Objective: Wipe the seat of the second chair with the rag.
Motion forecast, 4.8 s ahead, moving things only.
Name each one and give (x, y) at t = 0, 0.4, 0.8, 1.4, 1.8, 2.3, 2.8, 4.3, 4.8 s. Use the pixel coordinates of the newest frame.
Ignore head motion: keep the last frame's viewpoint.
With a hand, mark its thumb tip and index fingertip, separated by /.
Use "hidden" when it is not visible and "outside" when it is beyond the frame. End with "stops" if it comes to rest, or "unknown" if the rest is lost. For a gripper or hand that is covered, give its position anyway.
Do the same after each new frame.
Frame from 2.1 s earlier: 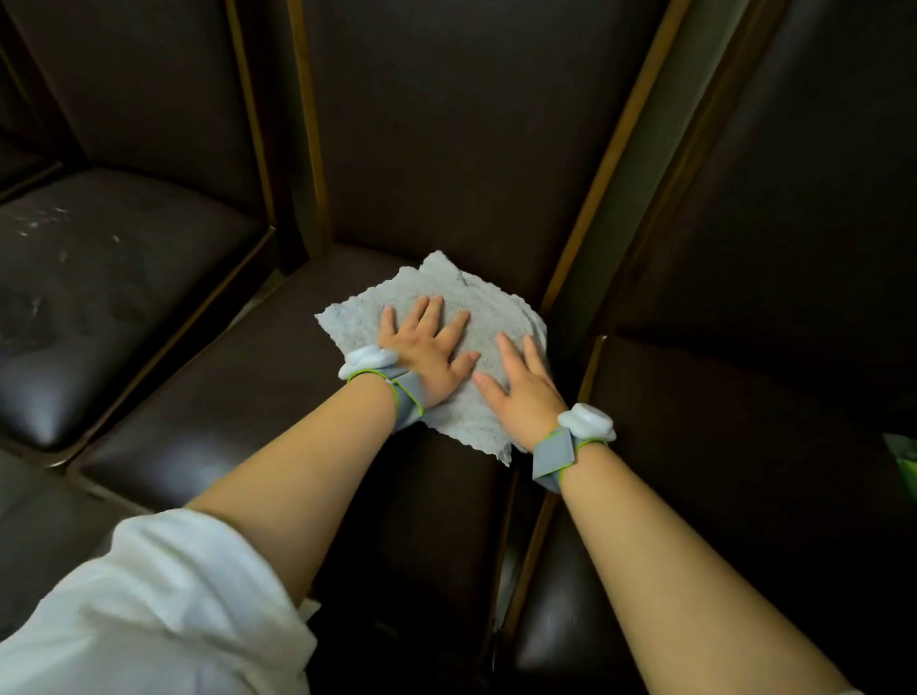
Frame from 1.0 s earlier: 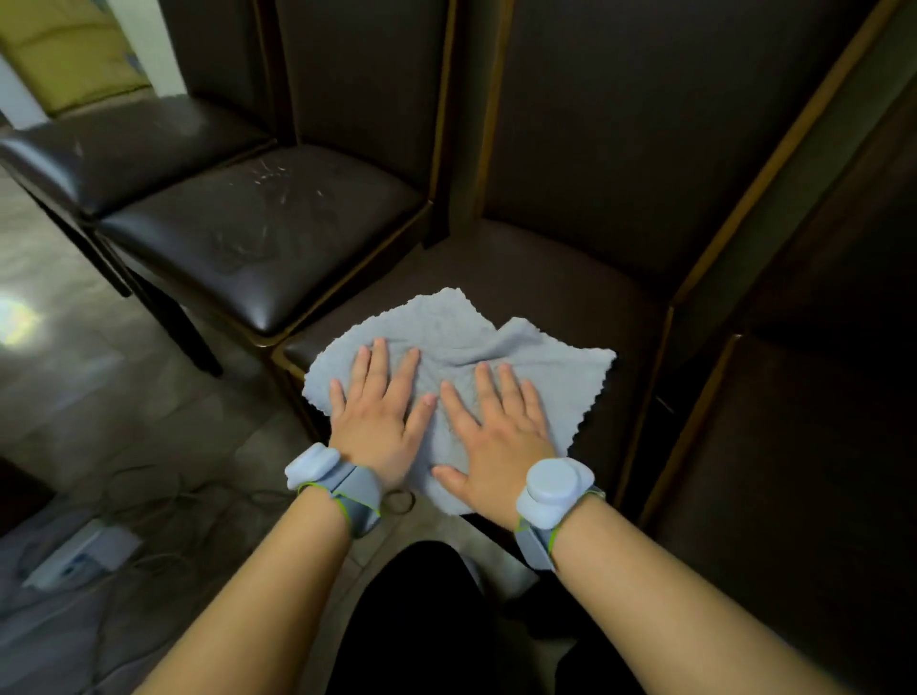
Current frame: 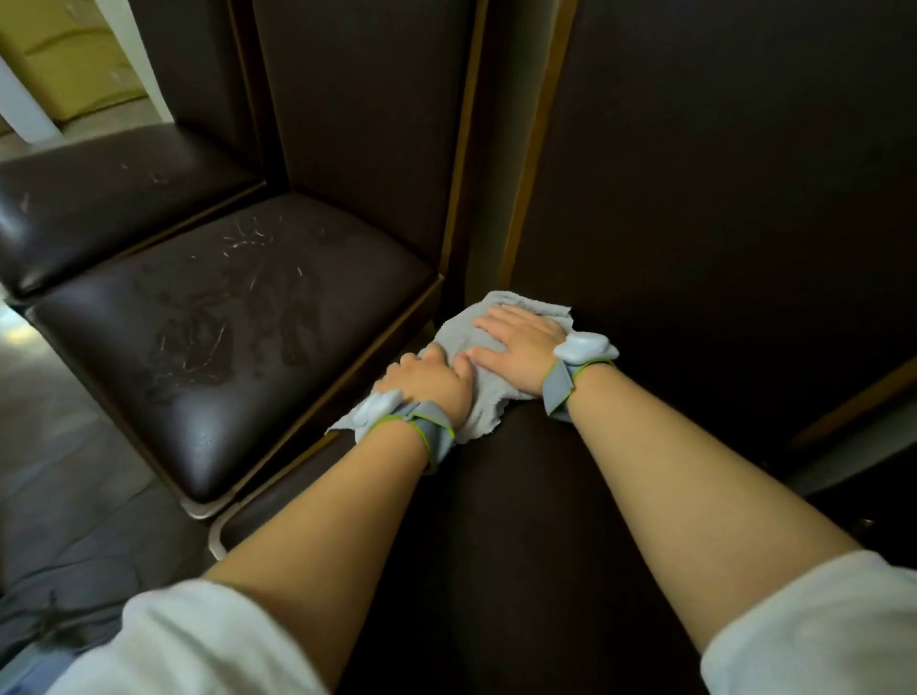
gray cleaning rag: (464, 361) (524, 377) (597, 462) (592, 545) outside outside outside (503, 408) (505, 405)
left hand: (458, 353)/(433, 357) (528, 387)/(499, 336) (622, 498)/(607, 422) (619, 593)/(604, 497) outside/(599, 634) outside outside/(576, 622) (497, 415)/(471, 369) (501, 412)/(468, 368)
right hand: (467, 348)/(475, 314) (542, 389)/(557, 341) (630, 507)/(662, 447) (625, 601)/(666, 528) outside/(645, 682) outside outside/(612, 679) (506, 418)/(507, 358) (500, 421)/(506, 366)

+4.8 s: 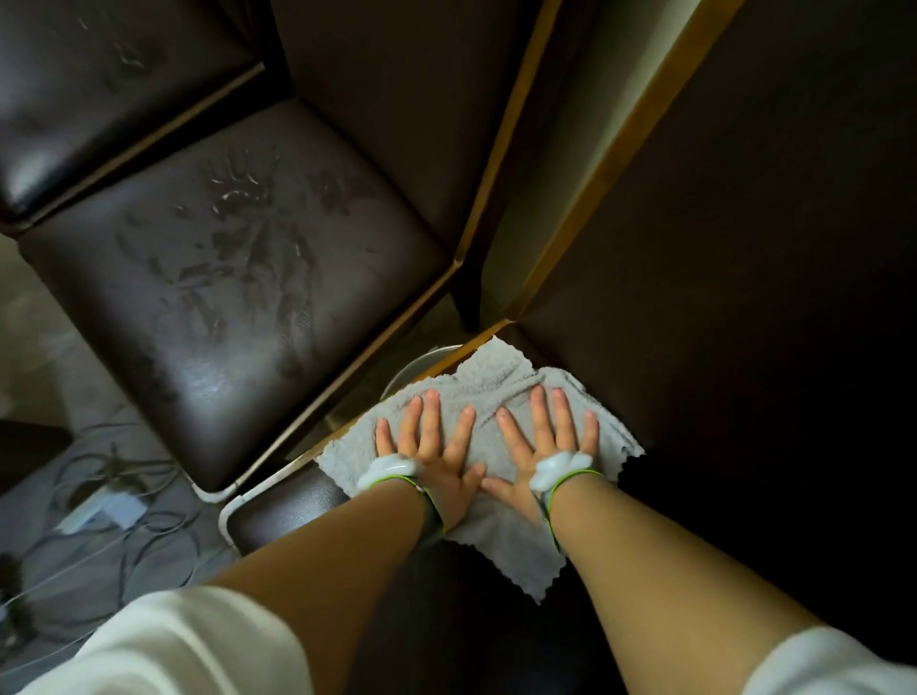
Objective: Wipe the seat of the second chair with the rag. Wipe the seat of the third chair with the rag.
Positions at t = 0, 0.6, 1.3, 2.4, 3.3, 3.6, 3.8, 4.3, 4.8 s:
gray cleaning rag: (487, 451) (483, 453) (481, 444) (368, 460) (256, 336) (221, 302) (191, 265) (156, 234) (154, 227)
left hand: (481, 459)/(461, 401) (480, 467)/(463, 401) (479, 456)/(467, 399) (193, 487)/(192, 473) (229, 361)/(190, 332) (180, 312)/(139, 275) (145, 274)/(106, 238) (101, 236)/(67, 206) (67, 202)/(65, 195)
right hand: (478, 470)/(500, 402) (477, 473)/(509, 436) (475, 472)/(509, 404) (331, 334)/(320, 336) (227, 341)/(211, 301) (185, 295)/(155, 248) (150, 257)/(118, 211) (104, 219)/(94, 178) (90, 207)/(107, 185)

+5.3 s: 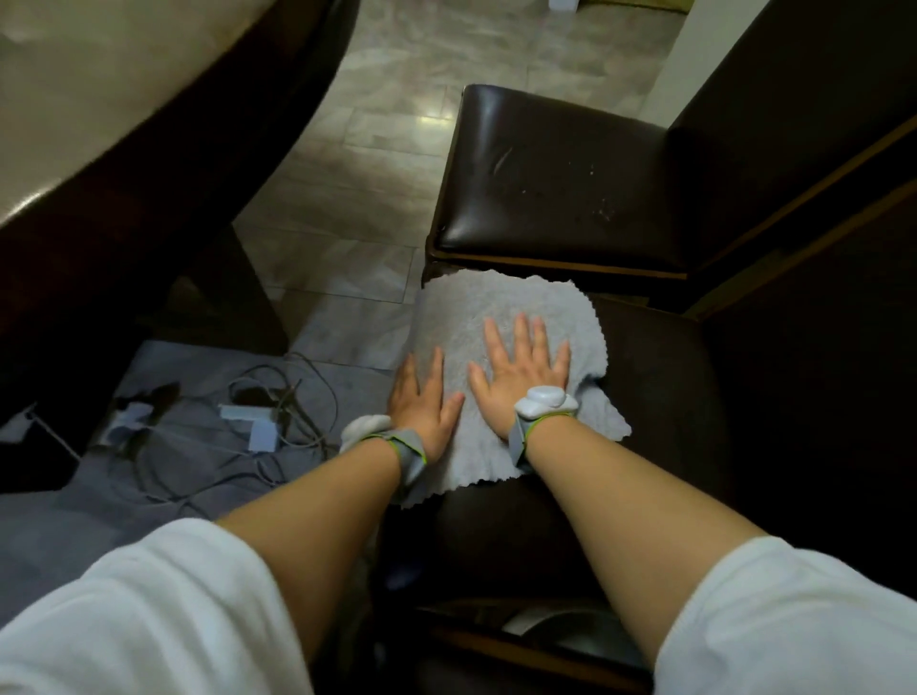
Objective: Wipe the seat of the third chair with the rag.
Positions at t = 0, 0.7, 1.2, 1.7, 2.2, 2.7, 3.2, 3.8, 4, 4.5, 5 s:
gray cleaning rag: (499, 380) (503, 514) (572, 518) (645, 519) (655, 475) (646, 379) (541, 332) (577, 331) (555, 325) (638, 377) (625, 493)
left hand: (460, 390)/(436, 347) (453, 586)/(425, 492) (549, 573)/(559, 499) (631, 558)/(638, 485) (585, 439)/(534, 368) (544, 489)/(534, 368) (528, 440)/(522, 388) (533, 485)/(531, 374) (532, 485)/(529, 376) (533, 486)/(530, 365) (505, 537)/(509, 467)
right hand: (476, 361)/(492, 315) (463, 565)/(488, 492) (572, 531)/(601, 481) (647, 498)/(679, 454) (635, 446)/(700, 407) (615, 347)/(674, 317) (484, 305)/(497, 272) (527, 300)/(535, 285) (509, 297)/(524, 274) (613, 370)/(638, 334) (597, 510)/(604, 456)

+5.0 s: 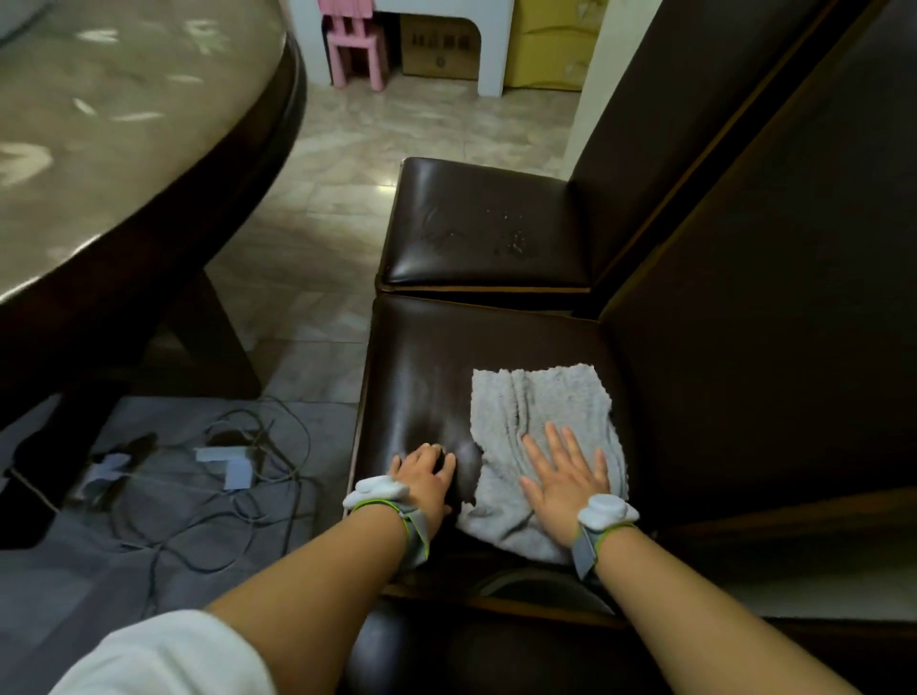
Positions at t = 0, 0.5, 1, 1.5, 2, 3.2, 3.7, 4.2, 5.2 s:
gray cleaning rag: (545, 456) (489, 410) (472, 453) (444, 402) (444, 437) (571, 442) (509, 456) (608, 455) (432, 430)
left hand: (449, 503)/(451, 447) (413, 509)/(424, 490) (439, 431)/(416, 420) (389, 456)/(410, 426) (360, 465)/(376, 458) (359, 500)/(368, 484) (398, 509)/(404, 486) (397, 543)/(407, 513) (354, 461)/(350, 461)
right hand: (524, 472)/(526, 429) (441, 404)/(449, 372) (484, 459)/(488, 438) (493, 445)/(483, 431) (415, 478)/(394, 445) (513, 448)/(542, 418) (515, 485)/(517, 443) (592, 496)/(618, 465) (395, 463)/(381, 430)

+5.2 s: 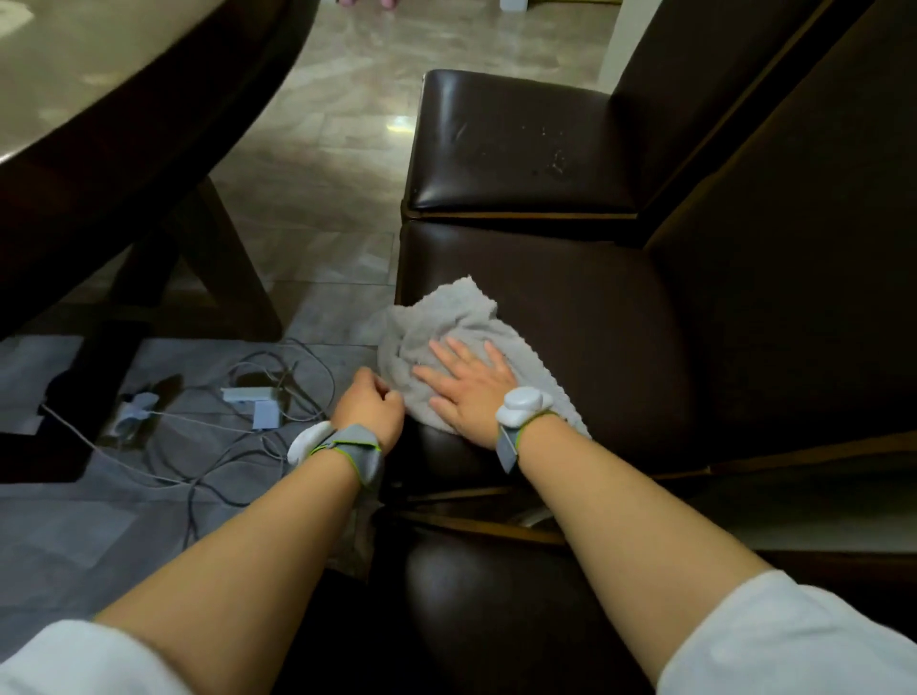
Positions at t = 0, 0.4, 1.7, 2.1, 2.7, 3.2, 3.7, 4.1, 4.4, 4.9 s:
gray cleaning rag: (470, 361) (451, 255) (551, 404) (647, 358) (603, 261) (494, 253) (552, 332) (583, 300) (535, 266) (469, 244)
left hand: (389, 392)/(384, 393) (389, 376)/(399, 367) (445, 446)/(464, 427) (496, 382)/(487, 352) (488, 346)/(480, 336) (455, 366)/(478, 341) (450, 379)/(477, 345) (465, 392)/(478, 336) (456, 388)/(474, 335) (469, 404)/(481, 336)
right hand: (432, 394)/(415, 362) (412, 263)/(411, 237) (551, 438)/(544, 390) (636, 391)/(654, 352) (564, 260)/(572, 239) (495, 276)/(487, 245) (515, 370)/(504, 333) (571, 334)/(573, 295) (496, 279)/(504, 243) (431, 246)/(434, 219)

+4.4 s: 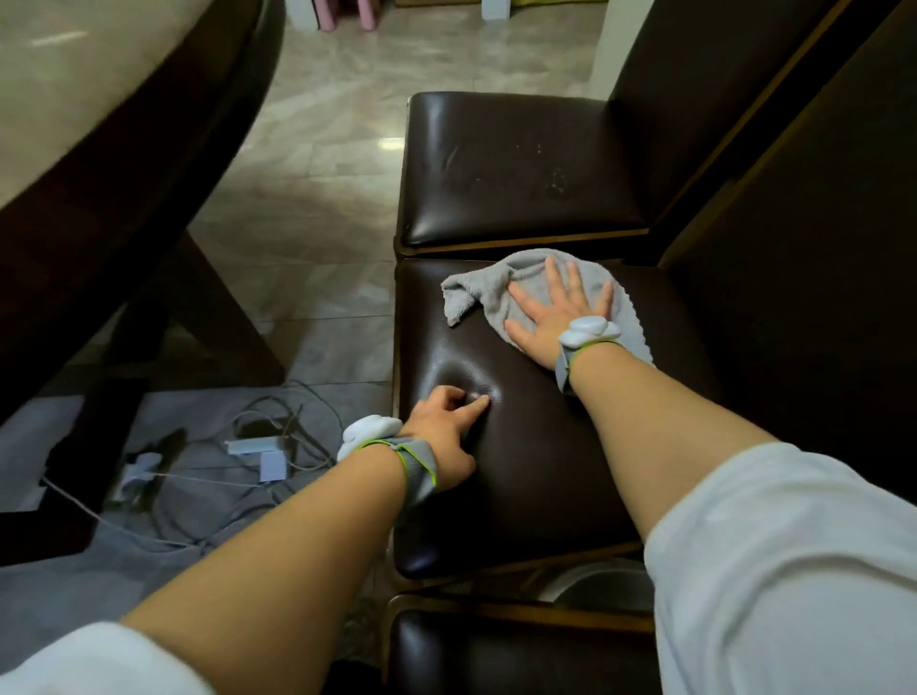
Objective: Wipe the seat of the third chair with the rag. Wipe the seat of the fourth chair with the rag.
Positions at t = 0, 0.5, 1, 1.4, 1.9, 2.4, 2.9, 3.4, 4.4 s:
gray cleaning rag: (552, 304) (476, 282) (461, 315) (486, 472) (695, 410) (433, 470) outside hidden hidden
left hand: (474, 454)/(489, 389) (490, 470)/(497, 389) (449, 445)/(464, 415) (439, 493)/(439, 489) (563, 501)/(585, 465) (322, 581)/(329, 544) outside unknown
right hand: (509, 321)/(514, 280) (435, 289)/(436, 258) (421, 345)/(408, 319) (463, 544)/(450, 515) (676, 422)/(704, 383) (378, 487)/(374, 474) outside unknown

